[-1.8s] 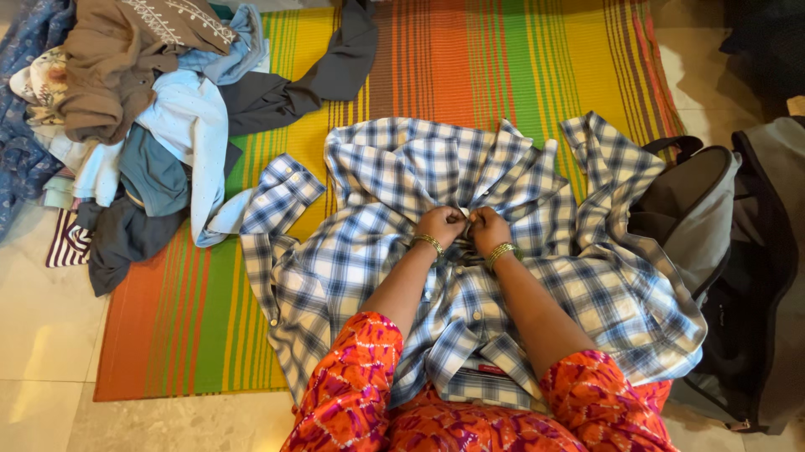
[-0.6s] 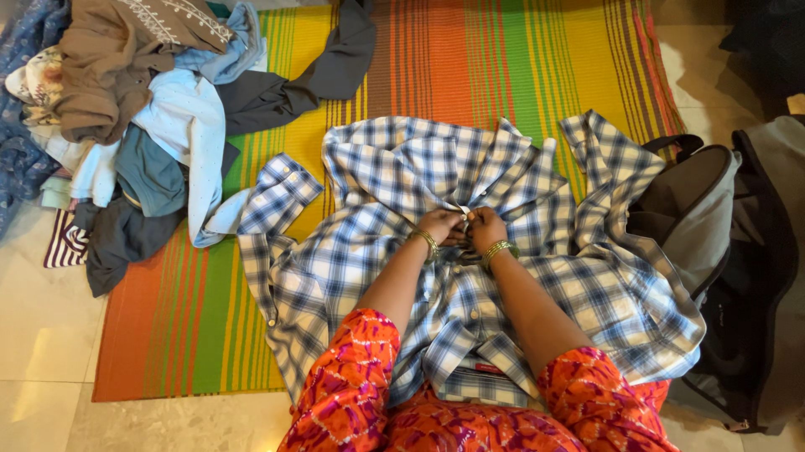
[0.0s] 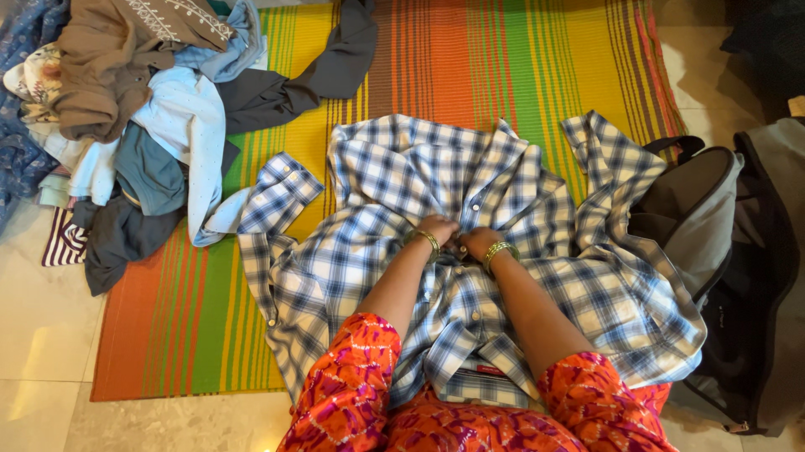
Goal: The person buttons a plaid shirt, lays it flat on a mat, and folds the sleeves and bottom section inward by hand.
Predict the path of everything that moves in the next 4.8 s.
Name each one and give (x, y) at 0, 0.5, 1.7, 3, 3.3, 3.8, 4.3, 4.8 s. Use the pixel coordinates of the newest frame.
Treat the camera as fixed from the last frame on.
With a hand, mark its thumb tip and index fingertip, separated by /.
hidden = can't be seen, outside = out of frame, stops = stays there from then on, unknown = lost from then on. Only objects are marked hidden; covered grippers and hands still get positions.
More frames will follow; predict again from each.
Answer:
left hand: (456, 225)/(453, 233) (456, 217)/(443, 212) (459, 213)/(454, 207) (463, 210)/(458, 205) (462, 209)/(459, 204) (465, 208)/(461, 202) (466, 204)/(458, 205) (460, 197)/(457, 204)
right hand: (460, 242)/(462, 244) (471, 212)/(474, 203) (468, 211)/(468, 203) (468, 204)/(470, 201) (469, 203)/(472, 199) stops

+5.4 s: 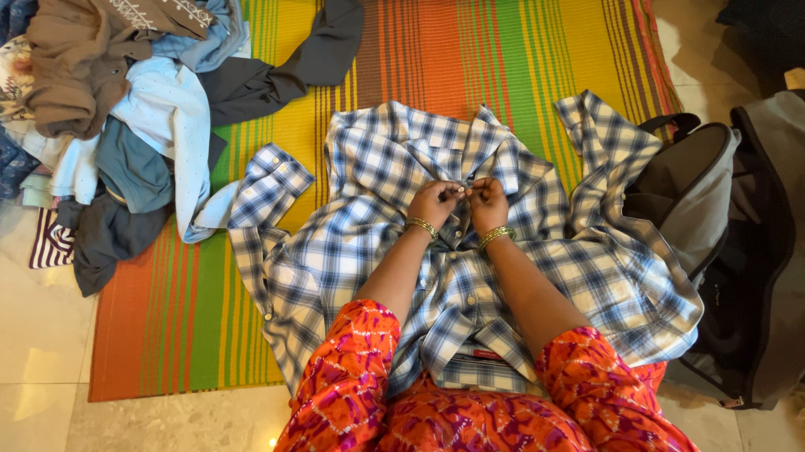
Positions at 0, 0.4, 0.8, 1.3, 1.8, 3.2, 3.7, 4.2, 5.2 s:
blue and white plaid shirt: (459, 249) (460, 248) (460, 248) (458, 247) (463, 246) (561, 359) (492, 271) (418, 57) (448, 47)
left hand: (463, 195)/(458, 188) (462, 200)/(455, 197) (465, 204)/(456, 198) (459, 198)/(458, 191) (446, 219)/(450, 184) (159, 347)/(171, 305) (150, 318)/(172, 289) outside (414, 220)/(399, 195)
right hand: (468, 190)/(475, 184) (471, 191)/(476, 184) (470, 191)/(474, 183) (478, 185)/(486, 181) (487, 179)/(500, 174) outside unknown

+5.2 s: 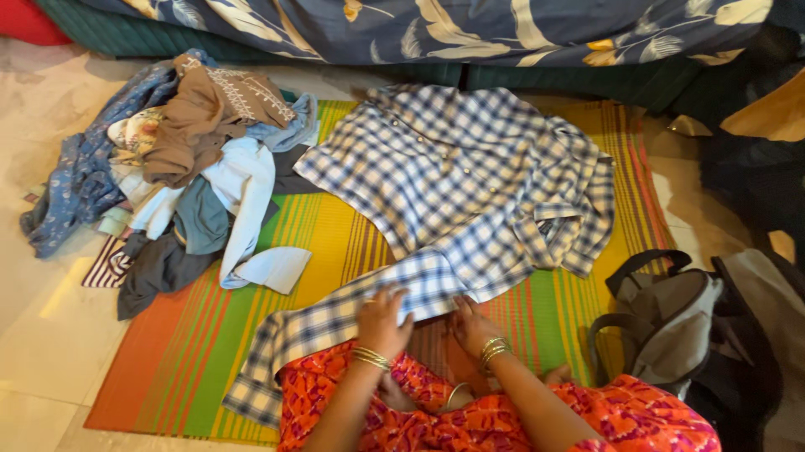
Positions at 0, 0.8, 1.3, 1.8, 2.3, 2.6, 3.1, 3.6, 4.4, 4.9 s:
blue and white plaid shirt: (465, 188) (462, 195) (514, 259) (506, 271) (438, 55) (469, 173) (452, 235) (447, 235) (462, 206) (506, 50)
left hand: (413, 321)/(405, 296) (442, 295)/(461, 303) (416, 267)/(424, 268) (298, 244)/(310, 239) (106, 16)/outside (249, 192)/(258, 187) (283, 254)/(287, 252) (287, 259)/(289, 260) (338, 181)/(343, 183) (273, 26)/(273, 6)
right hand: (452, 328)/(456, 295) (574, 324)/(566, 297) (716, 325)/(716, 298) (722, 222)/(728, 195) (684, 195)/(680, 168) (713, 256)/(711, 226) (594, 277)/(599, 271) (572, 285)/(576, 284) (562, 230)/(562, 239) outside

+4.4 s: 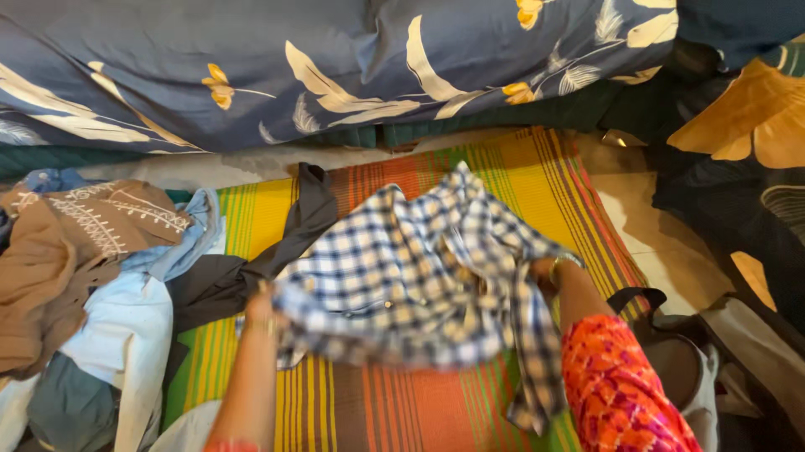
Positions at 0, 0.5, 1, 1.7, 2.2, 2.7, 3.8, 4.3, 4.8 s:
blue and white plaid shirt: (409, 276) (399, 159) (393, 272) (387, 281) (394, 290) (416, 319) (413, 340) (407, 302) (404, 296)
left hand: (255, 291)/(263, 288) (58, 193)/(54, 159) (247, 373)/(257, 372) (231, 387)/(231, 395) (216, 416)/(212, 416) (251, 424)/(248, 417) outside (274, 402)/(239, 424) (257, 404)/(232, 413)
right hand: (522, 274)/(524, 281) (791, 124)/(764, 125) (563, 374)/(547, 359) (537, 335)/(550, 337) (554, 363)/(567, 363) (573, 379)/(584, 371) (542, 384)/(546, 373) (573, 345)/(583, 340) (554, 344)/(564, 345)

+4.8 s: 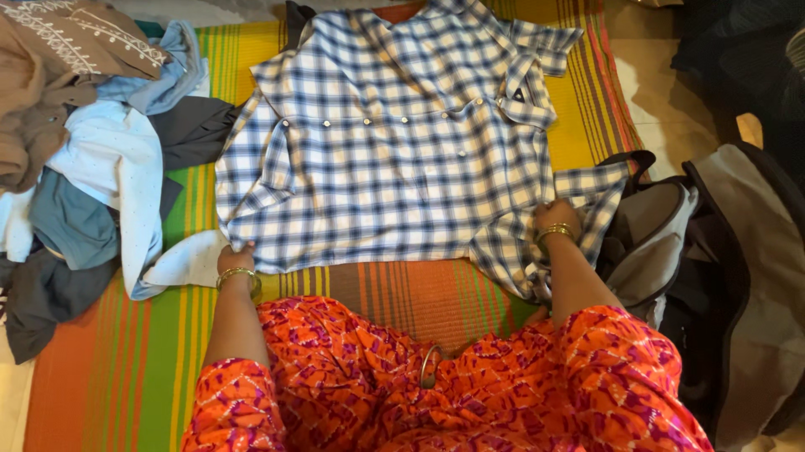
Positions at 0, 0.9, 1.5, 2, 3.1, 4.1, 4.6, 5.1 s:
left hand: (250, 242)/(227, 249) (357, 214)/(347, 201) (295, 195)/(266, 190) (265, 186)/(230, 180) (380, 170)/(363, 151) (315, 179)/(312, 156) (287, 184)/(284, 167) (297, 197)/(269, 188)
right hand: (542, 206)/(551, 209) (458, 219)/(459, 206) (528, 166)/(542, 157) (545, 169)/(565, 155) (402, 174)/(421, 151) (479, 158)/(503, 143) (480, 158)/(504, 144) (498, 197)/(520, 181)

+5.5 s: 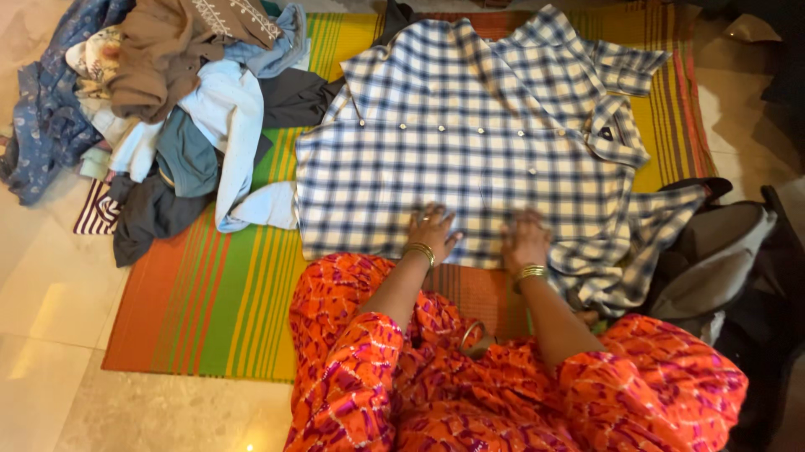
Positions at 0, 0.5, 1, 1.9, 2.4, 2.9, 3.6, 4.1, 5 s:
left hand: (456, 234)/(450, 216) (453, 262)/(456, 251) (456, 267)/(458, 252) (343, 227)/(323, 227) (312, 202)/(300, 201) (301, 200)/(291, 205) (321, 241)/(300, 232) (435, 201)/(422, 191) (429, 207)/(411, 188)
right hand: (507, 236)/(517, 219) (497, 270)/(498, 259) (498, 273)/(501, 270) (495, 264)/(502, 268) (478, 250)/(485, 251) (474, 243)/(483, 247) (479, 234)/(505, 213) (476, 239)/(504, 215) (479, 241)/(504, 221)

